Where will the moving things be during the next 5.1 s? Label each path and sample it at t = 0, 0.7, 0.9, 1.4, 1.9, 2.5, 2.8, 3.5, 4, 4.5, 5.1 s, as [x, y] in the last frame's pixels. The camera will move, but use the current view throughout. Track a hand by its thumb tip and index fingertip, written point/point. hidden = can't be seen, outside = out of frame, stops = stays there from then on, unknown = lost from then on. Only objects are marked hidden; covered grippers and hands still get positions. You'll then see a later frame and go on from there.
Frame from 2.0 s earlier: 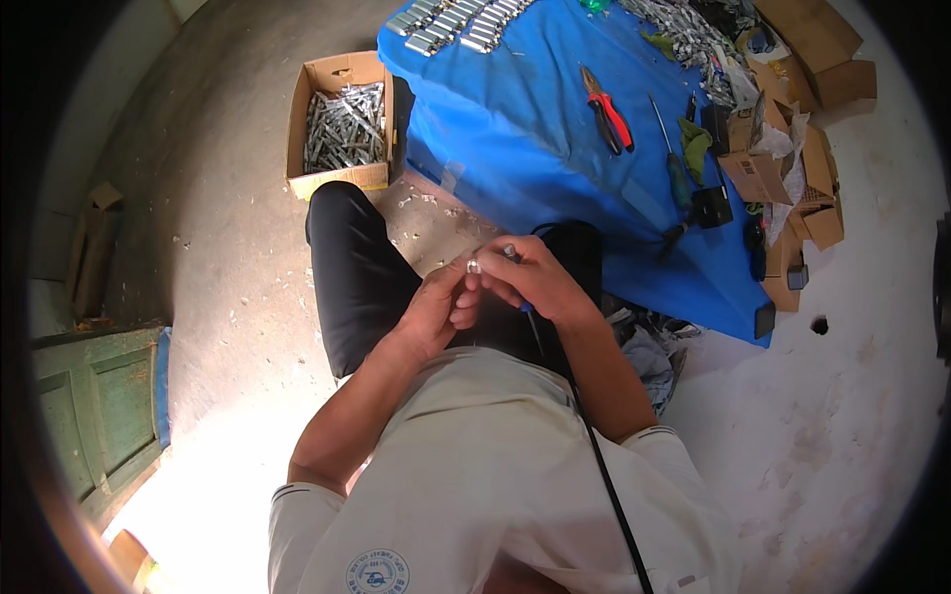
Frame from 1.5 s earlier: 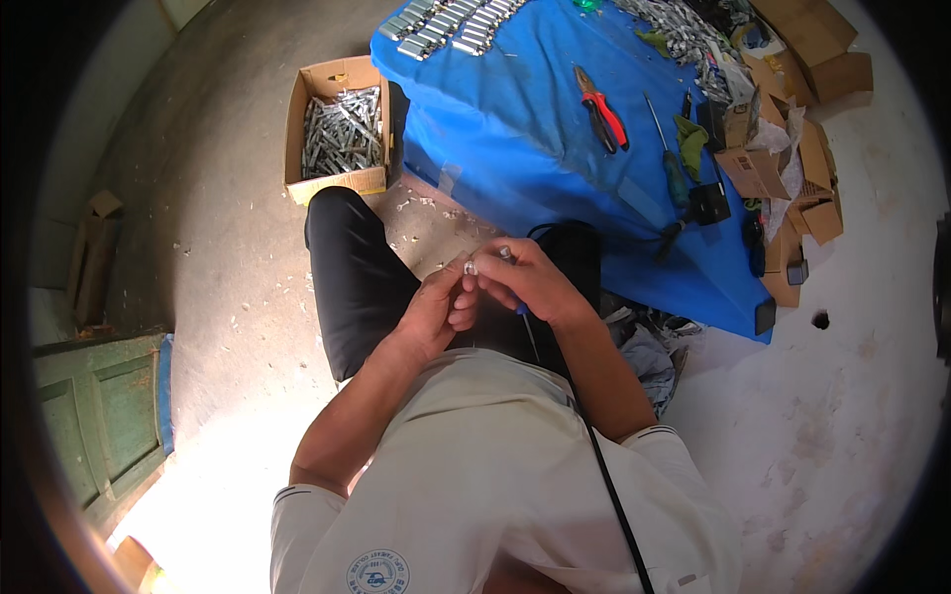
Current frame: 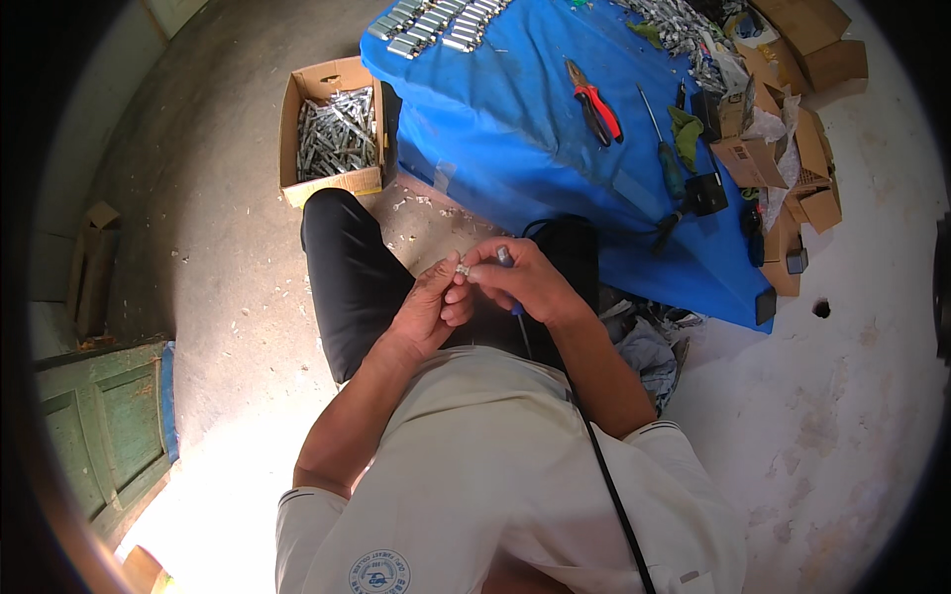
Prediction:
red and black pliers: [593, 105] [593, 105] [593, 105] [593, 105] [593, 105] [593, 105] [593, 105] [593, 105] [593, 105] [595, 91] [573, 70]
blue-handled screwdriver: [517, 309] [516, 308] [544, 300] [571, 269] [556, 230] [490, 289] [485, 294] [652, 236] [649, 226] [667, 188] [640, 142]
small white plastic piece: [462, 270] [461, 266] [492, 256] [525, 214] [515, 204] hidden hidden hidden hidden hidden hidden
thin metal hinge part: [458, 264] [454, 270] [477, 266] [480, 287] hidden hidden hidden hidden hidden hidden hidden
left hand: [448, 252]/[455, 279] [451, 253]/[458, 281] [469, 269]/[471, 295] [466, 282]/[467, 304] [490, 289]/[485, 309] [480, 284]/[494, 308] [482, 282]/[487, 321] [521, 196]/[526, 238] [558, 186]/[553, 216] [573, 70]/[551, 95] [534, 120]/[516, 126]
right hand: [475, 273]/[470, 273] [474, 270]/[470, 277] [504, 257]/[500, 260] [537, 217]/[534, 217] [526, 205]/[523, 203] [484, 281]/[483, 269] [479, 286]/[473, 276] [657, 175]/[643, 183] [643, 172]/[630, 180] [605, 127]/[624, 122] [577, 94]/[583, 93]

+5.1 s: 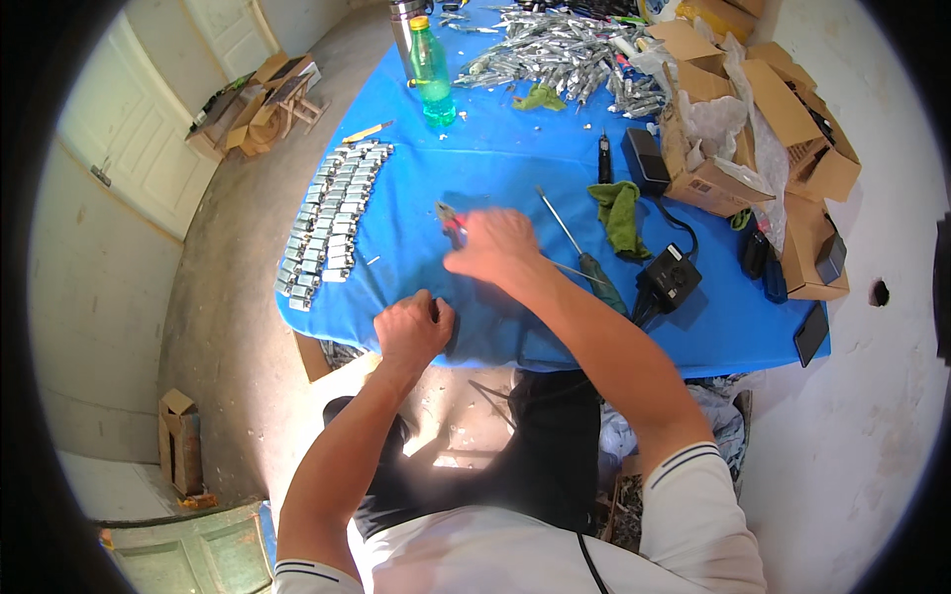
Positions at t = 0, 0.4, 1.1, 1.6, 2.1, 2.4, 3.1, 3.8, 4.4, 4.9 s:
red and black pliers: [453, 226] [435, 188] [433, 201] stops
blue-handled screwdriver: [557, 266] [503, 237] [640, 259] [756, 253] [745, 281] [726, 257] stops
large green-handled screwdriver: [587, 263] [587, 263] [589, 286] [600, 244] stops
long silver metal hinge assembly: hidden hidden hidden hidden hidden hidden hidden [562, 168] [473, 357] [474, 362]
left hand: [439, 303]/[425, 317] [438, 299]/[423, 316] [429, 296]/[414, 312] [425, 299]/[411, 316] [489, 288]/[472, 301] [511, 259]/[495, 270] [520, 268]/[508, 280] [501, 248]/[489, 272] [466, 380]/[493, 406] [463, 380]/[483, 402]
right hand: [462, 257]/[475, 245] [433, 214]/[439, 213] [579, 237]/[576, 237] [686, 196]/[692, 204] [686, 244]/[692, 247] [657, 193]/[663, 201] [579, 111]/[581, 113] [581, 175]/[585, 187] [491, 414]/[487, 419] [484, 414]/[480, 426]

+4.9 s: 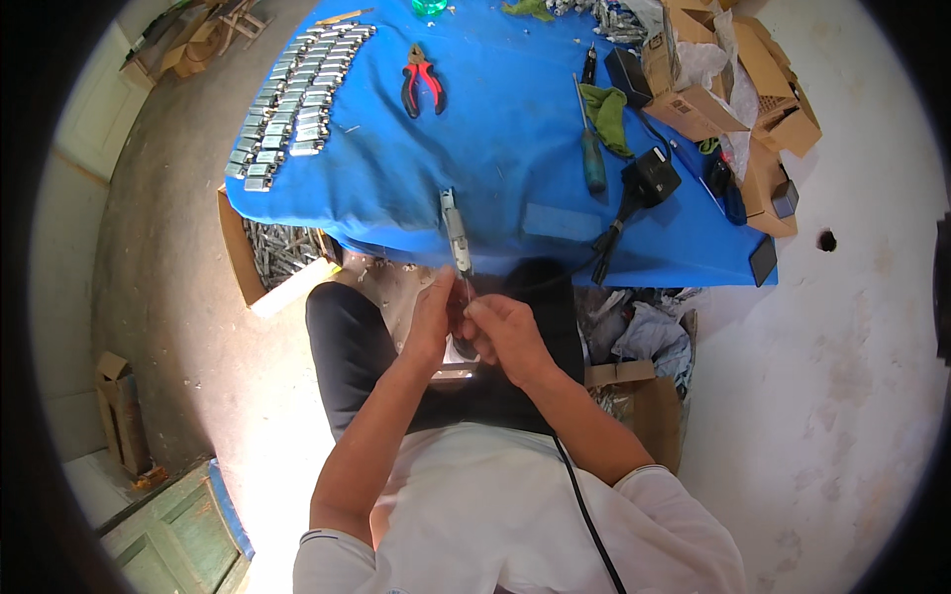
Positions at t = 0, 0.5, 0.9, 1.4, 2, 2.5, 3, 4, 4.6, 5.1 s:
long silver metal hinge assembly: [459, 248] [456, 248] [463, 251] [466, 281] [488, 310] [482, 338] [492, 343] [503, 353] [490, 358] [485, 356]
left hand: [444, 269]/[464, 295] [441, 257]/[460, 288] [444, 265]/[454, 294] [451, 300]/[461, 320] [474, 334]/[486, 353] [461, 356]/[494, 376] [469, 355]/[491, 396] [483, 373]/[494, 391] [459, 361]/[479, 403] [459, 361]/[477, 409]
right hand: [475, 304]/[469, 319] [470, 309]/[473, 318] [463, 268]/[464, 264] [471, 295]/[455, 295] [505, 308]/[476, 302] [499, 349]/[477, 330] [508, 354]/[488, 336] [521, 347]/[500, 329] [505, 365]/[487, 335] [497, 354]/[485, 341]

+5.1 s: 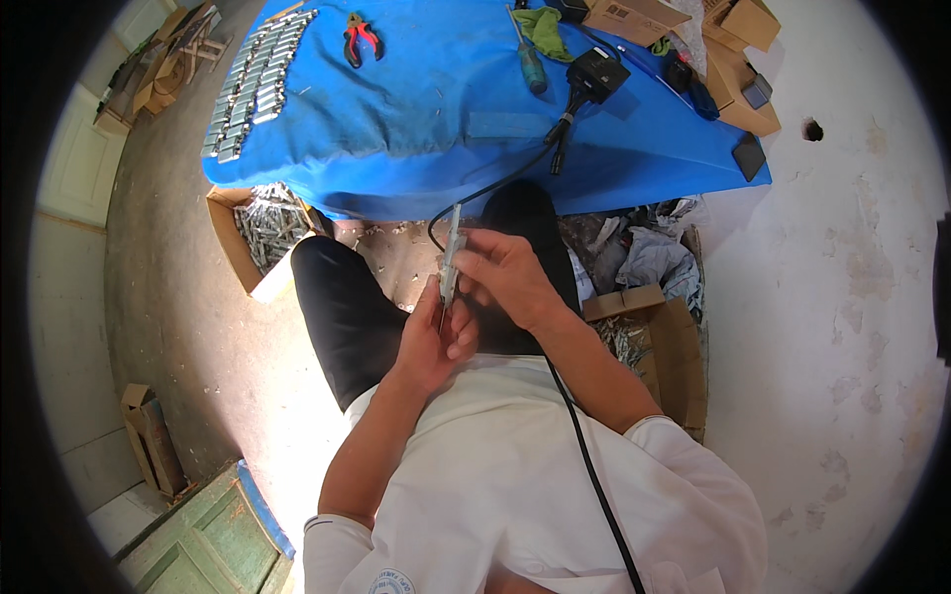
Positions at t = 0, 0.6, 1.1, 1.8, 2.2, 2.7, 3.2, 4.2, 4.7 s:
long silver metal hinge assembly: [450, 264] [448, 270] [446, 272] [446, 273] [446, 276] [450, 274] [450, 274] [451, 270] [451, 195]
left hand: [428, 278]/[452, 324] [430, 278]/[451, 325] [427, 276]/[451, 317] [429, 275]/[443, 321] [426, 276]/[447, 319] [430, 277]/[449, 319] [427, 278]/[448, 321] [427, 275]/[445, 313] [429, 202]/[447, 240]
right hand: [459, 256]/[448, 249] [458, 246]/[449, 244] [453, 250]/[449, 250] [454, 245]/[449, 245] [454, 248]/[450, 247] [457, 244]/[453, 247] [461, 243]/[455, 247] [463, 240]/[456, 245] [473, 165]/[460, 175]

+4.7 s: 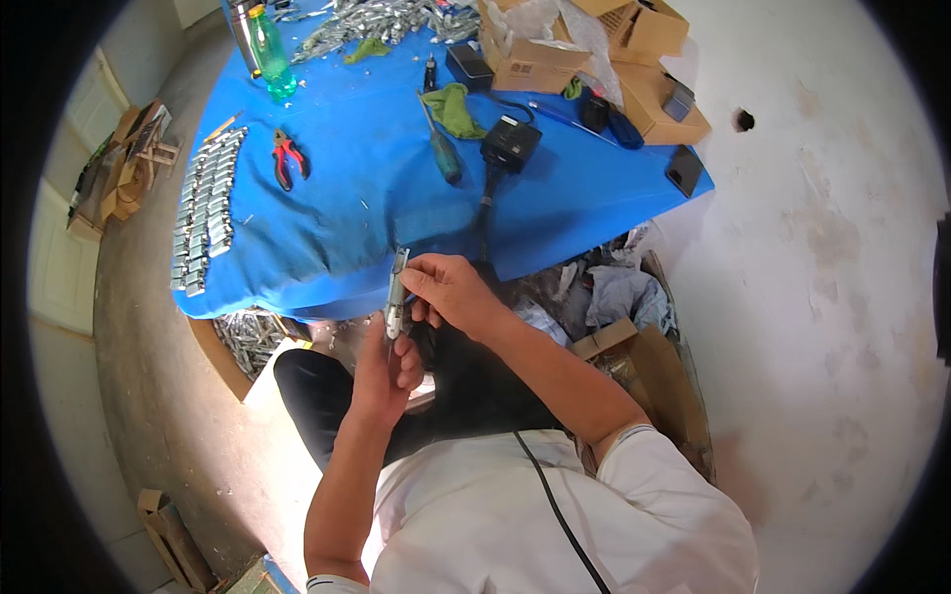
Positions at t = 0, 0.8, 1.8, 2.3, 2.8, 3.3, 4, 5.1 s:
large green-handled screwdriver: [438, 138] [443, 136] [506, 264] [489, 265] [481, 259] [465, 231] [461, 196] [420, 143]
long silver metal hinge assembly: [395, 304] [367, 272] [382, 259] [379, 261] [377, 261] [379, 263] [380, 263] [384, 269]
left hand: [378, 313]/[401, 346] [352, 282]/[368, 312] [366, 268]/[385, 301] [363, 270]/[383, 304] [361, 270]/[381, 305] [362, 270]/[380, 304] [360, 266]/[374, 305] [365, 267]/[366, 311]
right hand: [407, 274]/[400, 283] [461, 156]/[469, 151] [542, 281]/[541, 256] [528, 283]/[524, 257] [519, 278]/[515, 249] [504, 247]/[498, 220] [501, 198]/[487, 173] [432, 117]/[428, 108]

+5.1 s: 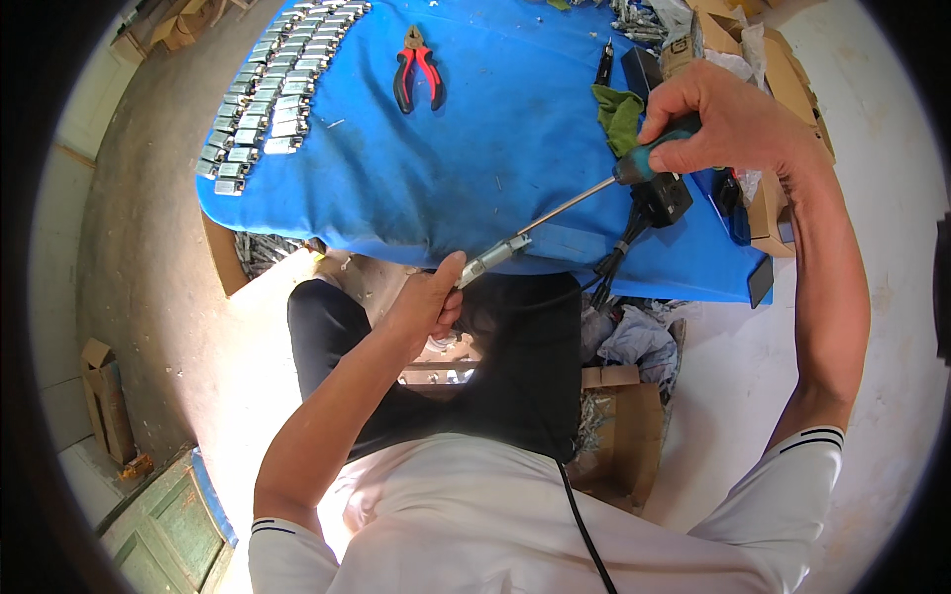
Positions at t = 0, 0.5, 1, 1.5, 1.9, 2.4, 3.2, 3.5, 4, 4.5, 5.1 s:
large green-handled screwdriver: [624, 174] [638, 167] [633, 176] [629, 224] [657, 203] [645, 212] [640, 203] [630, 178] [611, 150] [570, 133] [629, 194]
long silver metal hinge assembly: [484, 263] [496, 250] [490, 250] [485, 233] [485, 231] [488, 232] [486, 233] [484, 231] [485, 235] stops
left hand: [463, 250]/[443, 299] [473, 240]/[458, 297] [469, 241]/[453, 293] [468, 236]/[457, 293] [466, 224]/[448, 281] [469, 225]/[450, 280] [467, 225]/[444, 279] [467, 224]/[445, 277] [467, 221]/[450, 277] [469, 235]/[454, 291] [465, 225]/[452, 281]
right hand: [663, 166]/[658, 146] [678, 165]/[673, 148] [669, 171]/[670, 159] [663, 234]/[665, 220] [694, 217]/[696, 192] [686, 224]/[690, 200] [681, 215]/[683, 192] [675, 183]/[678, 161] [653, 139]/[655, 120] [607, 110]/[612, 92] [671, 206]/[671, 178]

